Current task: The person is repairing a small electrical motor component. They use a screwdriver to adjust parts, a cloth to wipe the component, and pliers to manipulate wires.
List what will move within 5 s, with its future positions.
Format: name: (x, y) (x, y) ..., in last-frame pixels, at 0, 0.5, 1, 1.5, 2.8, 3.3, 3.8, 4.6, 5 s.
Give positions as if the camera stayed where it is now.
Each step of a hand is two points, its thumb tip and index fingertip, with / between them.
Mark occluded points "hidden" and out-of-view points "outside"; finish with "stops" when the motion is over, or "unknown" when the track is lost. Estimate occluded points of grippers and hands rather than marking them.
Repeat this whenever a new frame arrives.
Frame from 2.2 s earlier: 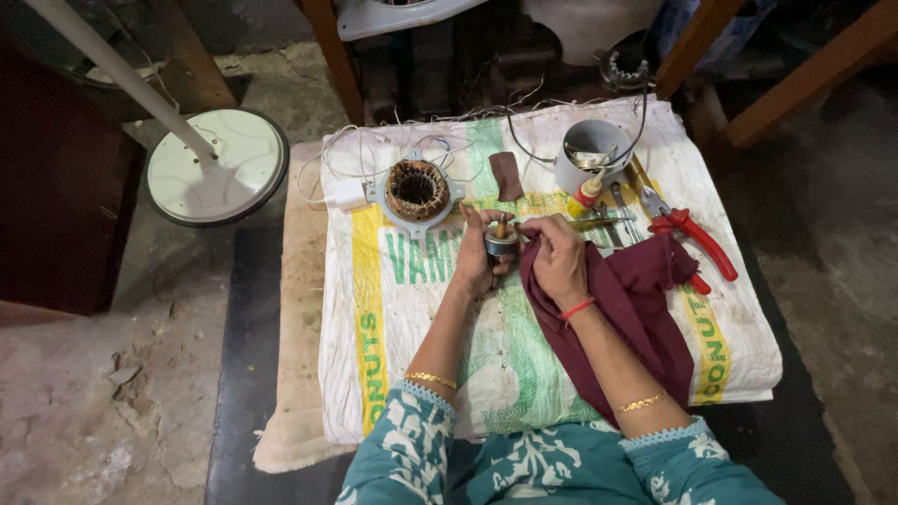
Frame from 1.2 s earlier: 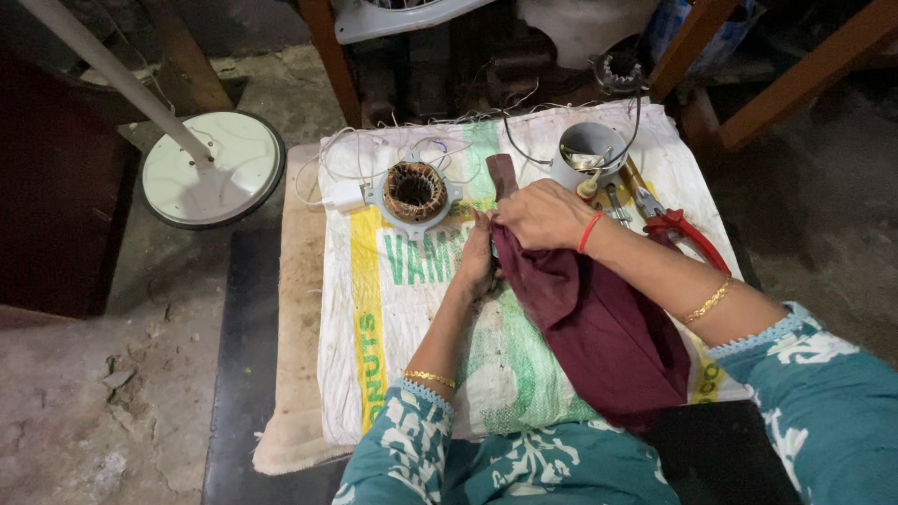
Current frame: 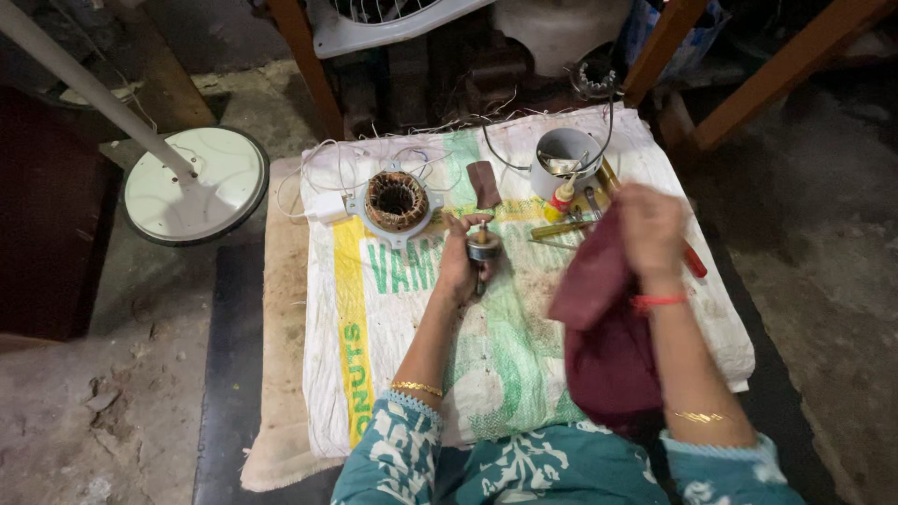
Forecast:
metal motor rotor with shaft: (483, 247) (481, 234) (480, 225) (467, 223) (485, 224) (488, 231) (490, 228) (496, 230) (485, 227)
maroon cloth: (606, 320) (638, 314) (635, 308) stops
left hand: (444, 214)/(488, 219) (461, 216)/(486, 209) (465, 217)/(477, 208) (437, 211)/(472, 220) (471, 224)/(489, 219) stops
right hand: (629, 187)/(620, 188) (658, 193)/(684, 177) (619, 219)/(612, 202) (613, 234)/(616, 215) (608, 235)/(602, 214) (619, 244)/(605, 230) (620, 238)/(612, 219) (601, 242)/(601, 234) (569, 215)/(567, 207)

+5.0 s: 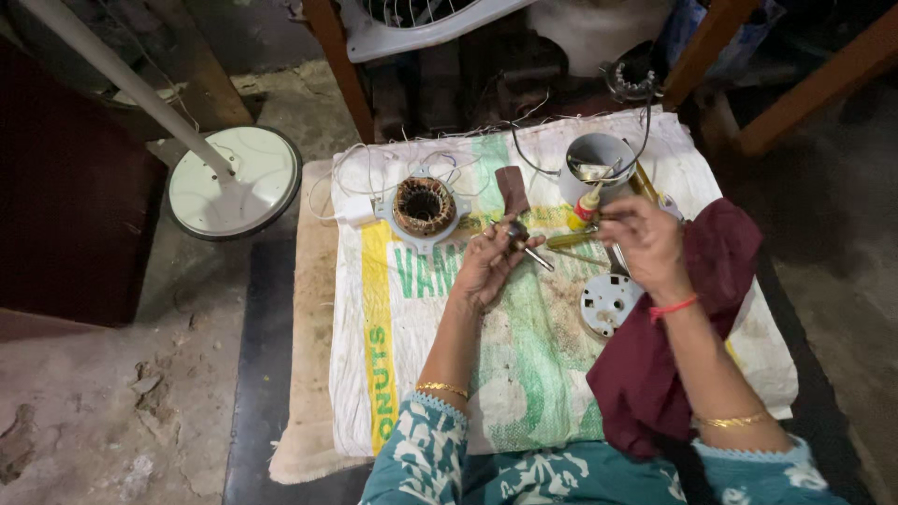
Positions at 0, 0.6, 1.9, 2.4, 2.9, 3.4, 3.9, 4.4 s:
left hand: (504, 234)/(514, 224) (496, 228)/(511, 229) (506, 232)/(512, 233) (529, 256)/(513, 228) (533, 258)/(516, 226) (524, 249)/(507, 220) (521, 248)/(511, 220) (508, 234)/(507, 223)
right hand: (604, 224)/(602, 216) (560, 247)/(559, 240) (524, 249)/(533, 231) (536, 248)/(535, 235) (537, 252)/(536, 237) (535, 257)/(538, 238) (532, 255)/(537, 240) (544, 259)/(553, 249)

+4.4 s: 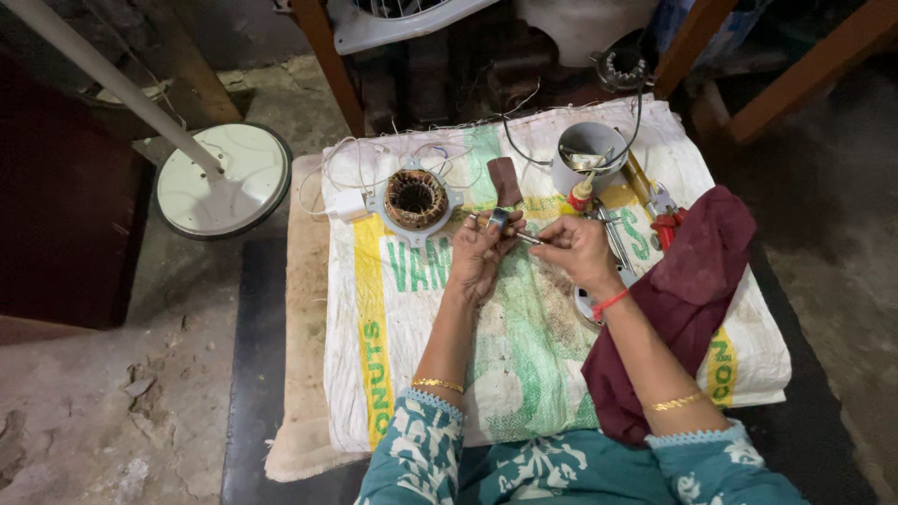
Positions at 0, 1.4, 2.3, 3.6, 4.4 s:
metal motor rotor with shaft: (498, 222) (521, 248) (520, 233) (527, 227) (527, 227)
left hand: (497, 225)/(496, 214) (517, 258)/(514, 220) (525, 249)/(506, 197) (366, 214)/(385, 224) (383, 209)/(388, 215)
right hand: (534, 249)/(542, 239) (529, 238)/(519, 228) (518, 268)/(540, 246) (527, 252)/(544, 258) (546, 244)/(554, 250)

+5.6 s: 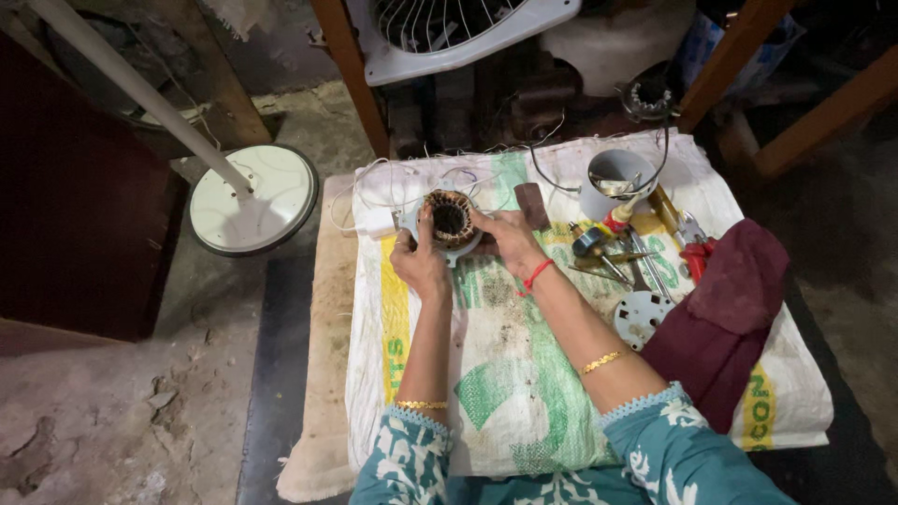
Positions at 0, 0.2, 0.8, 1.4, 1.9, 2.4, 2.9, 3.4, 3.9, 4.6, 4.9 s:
metal motor rotor with shaft: (588, 243) (588, 243) (588, 243) (588, 243) (588, 243) (590, 242) (551, 288) (539, 284) (528, 279) stops
copper-wound stator in grey housing: (449, 222) (471, 229) (533, 276) (530, 277) (525, 271) stops
left hand: (424, 215)/(427, 219) (446, 226)/(448, 245) (514, 292)/(499, 247) (511, 290)/(500, 249) (507, 282)/(493, 247) stops
right hand: (474, 213)/(468, 223) (495, 226)/(496, 234) (560, 287)/(562, 275) (561, 291)/(561, 272) (615, 268)/(632, 261) (618, 263)/(618, 271) (592, 299)/(608, 310) (573, 300)/(583, 308) (549, 295)/(549, 293) (545, 292)/(544, 290) (547, 296)/(542, 284)

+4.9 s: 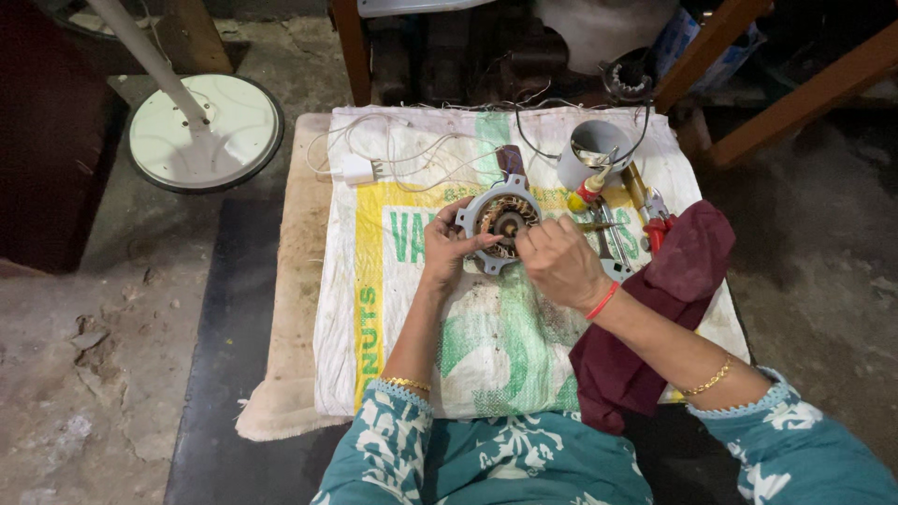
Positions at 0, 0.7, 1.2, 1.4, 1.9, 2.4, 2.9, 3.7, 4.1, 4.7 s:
left hand: (491, 237)/(474, 201) (493, 239)/(474, 200) (488, 237)/(468, 199) (494, 235)/(479, 195) (491, 240)/(459, 180) (492, 235)/(463, 184) stops
right hand: (530, 247)/(527, 235) (532, 241)/(531, 232) (522, 233)/(528, 230) (527, 230)/(533, 226) (514, 228)/(532, 232) (515, 226)/(527, 222) (523, 235)/(530, 229) (530, 231)/(532, 226) (530, 228)/(532, 221) (518, 219)/(521, 216)

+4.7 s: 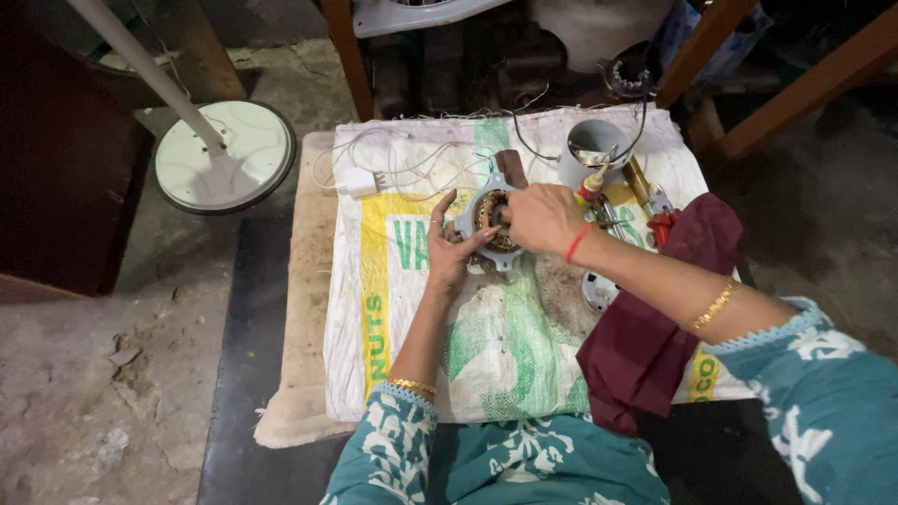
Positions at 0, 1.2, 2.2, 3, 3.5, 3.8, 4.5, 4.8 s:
red-handled pliers: (662, 220) (662, 220) (662, 220) (662, 220) (655, 199) (674, 186) (551, 271) (571, 239)
left hand: (490, 234)/(454, 192) (492, 235)/(478, 199) (467, 228)/(456, 198) (438, 212)/(486, 200) (434, 211)/(485, 200) (434, 210)/(485, 200) (428, 215)/(476, 201) (432, 216)/(480, 203)
right hand: (512, 219)/(515, 216) (524, 228)/(529, 221) (522, 223)/(527, 219) (490, 217)/(502, 209) (637, 206)/(670, 195) (659, 181)/(675, 181) (547, 263)/(555, 254) (544, 242)/(572, 222)

